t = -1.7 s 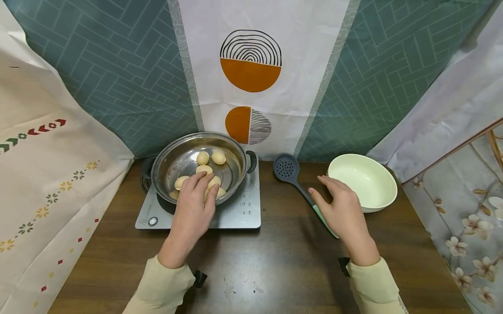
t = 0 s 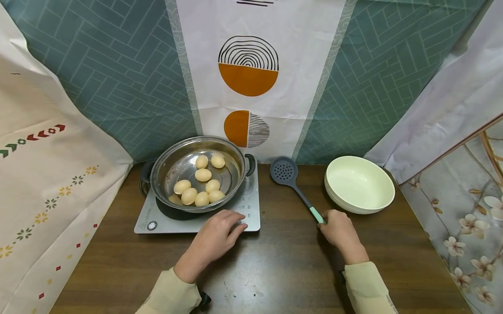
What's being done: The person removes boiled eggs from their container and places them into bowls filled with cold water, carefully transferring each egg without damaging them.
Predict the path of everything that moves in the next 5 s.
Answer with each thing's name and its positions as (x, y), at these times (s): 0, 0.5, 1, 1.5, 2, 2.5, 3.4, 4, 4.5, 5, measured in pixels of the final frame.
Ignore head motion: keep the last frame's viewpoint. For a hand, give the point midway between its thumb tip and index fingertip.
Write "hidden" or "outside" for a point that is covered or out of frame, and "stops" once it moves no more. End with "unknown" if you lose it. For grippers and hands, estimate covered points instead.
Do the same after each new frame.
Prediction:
gray slotted spoon with mint handle: (296, 188) (296, 188) (294, 187) (296, 178) (297, 164) (297, 156) (291, 149) (289, 145) (274, 140) (259, 132)
left hand: (243, 223) (243, 222) (241, 222) (240, 220) (215, 200) (145, 150) (144, 168) stops
right hand: (318, 222) (314, 222) (313, 221) (321, 215) (329, 201) (331, 195) (326, 185) (327, 176) (315, 169) (300, 157)

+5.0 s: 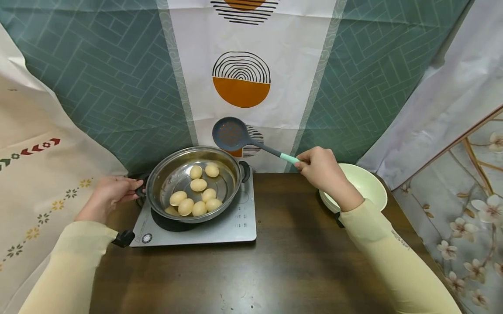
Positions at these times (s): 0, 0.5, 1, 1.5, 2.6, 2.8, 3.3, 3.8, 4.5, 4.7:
gray slotted spoon with mint handle: (253, 142) (241, 153) (232, 156) (227, 155) (218, 182) (219, 182) (221, 181) (226, 172) (235, 169) (241, 168)
pale boiled egg: (212, 170) (212, 170) (212, 170) (212, 170) (201, 188) (198, 188) (196, 182) (206, 174) (219, 170) (224, 167)
right hand: (293, 166) (282, 172) (271, 171) (262, 169) (257, 185) (257, 188) (259, 188) (265, 183) (276, 181) (281, 180)

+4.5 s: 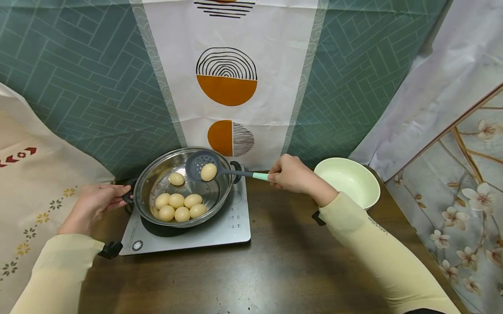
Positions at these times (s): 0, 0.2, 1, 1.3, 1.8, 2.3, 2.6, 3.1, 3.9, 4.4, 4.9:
gray slotted spoon with mint handle: (225, 171) (231, 169) (281, 159) (310, 160) (349, 170) (362, 182) (360, 184) (359, 184) (361, 180) (363, 177) (364, 175)
pale boiled egg: (208, 172) (213, 169) (264, 154) (296, 155) (335, 162) (347, 174) (345, 178) (339, 179) (335, 177) (333, 179) (322, 186)
right hand: (267, 181) (273, 179) (327, 179) (357, 184) (393, 197) (403, 211) (402, 212) (400, 211) (403, 206) (406, 201) (407, 199)

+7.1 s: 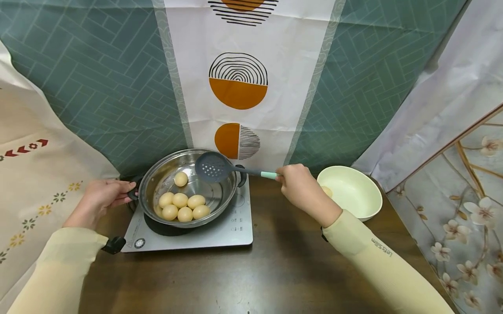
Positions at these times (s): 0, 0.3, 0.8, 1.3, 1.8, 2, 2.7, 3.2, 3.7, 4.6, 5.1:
gray slotted spoon with mint handle: (234, 169) (226, 173) (220, 181) (217, 187) (216, 193) (215, 193) (213, 192) (216, 184) (220, 183) (236, 177) (256, 171)
pale boiled egg: (196, 201) (196, 201) (196, 201) (192, 203) (189, 203) (186, 200) (180, 193) (184, 182) (188, 182) (202, 173) (225, 165)
right hand: (276, 181) (269, 183) (262, 187) (259, 189) (255, 193) (255, 194) (255, 197) (258, 192) (262, 192) (276, 189) (298, 187)

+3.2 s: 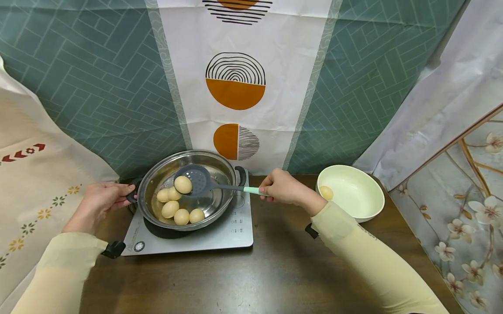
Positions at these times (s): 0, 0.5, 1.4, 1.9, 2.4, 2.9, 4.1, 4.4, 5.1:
gray slotted spoon with mint handle: (215, 186) (219, 185) (235, 179) (255, 173) (279, 171) (304, 174) (356, 183) (363, 189) (365, 194)
pale boiled egg: (183, 184) (187, 184) (202, 175) (225, 166) (264, 164) (289, 168) (340, 176) (347, 182) (349, 189)
right hand: (257, 194) (261, 193) (276, 190) (298, 187) (324, 191) (348, 196) (402, 213) (409, 218) (410, 221)

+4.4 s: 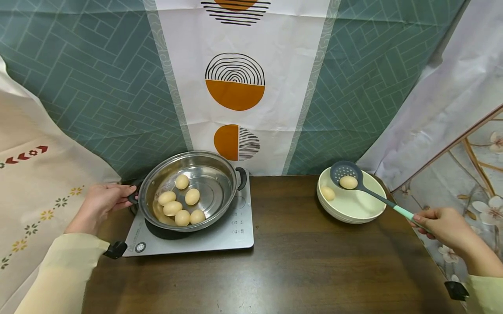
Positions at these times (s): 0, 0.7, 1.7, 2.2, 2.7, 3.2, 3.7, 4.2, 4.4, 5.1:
gray slotted spoon with mint handle: (365, 189) (366, 195) (371, 189) (373, 186) (373, 183) (362, 180) (330, 170) (283, 160) (265, 158) (229, 171)
pale boiled egg: (348, 182) (350, 189) (339, 190) stops
right hand: (411, 219) (413, 222) (418, 214) (421, 212) (421, 210) (405, 207) (374, 193) (329, 180) (310, 175) (272, 184)

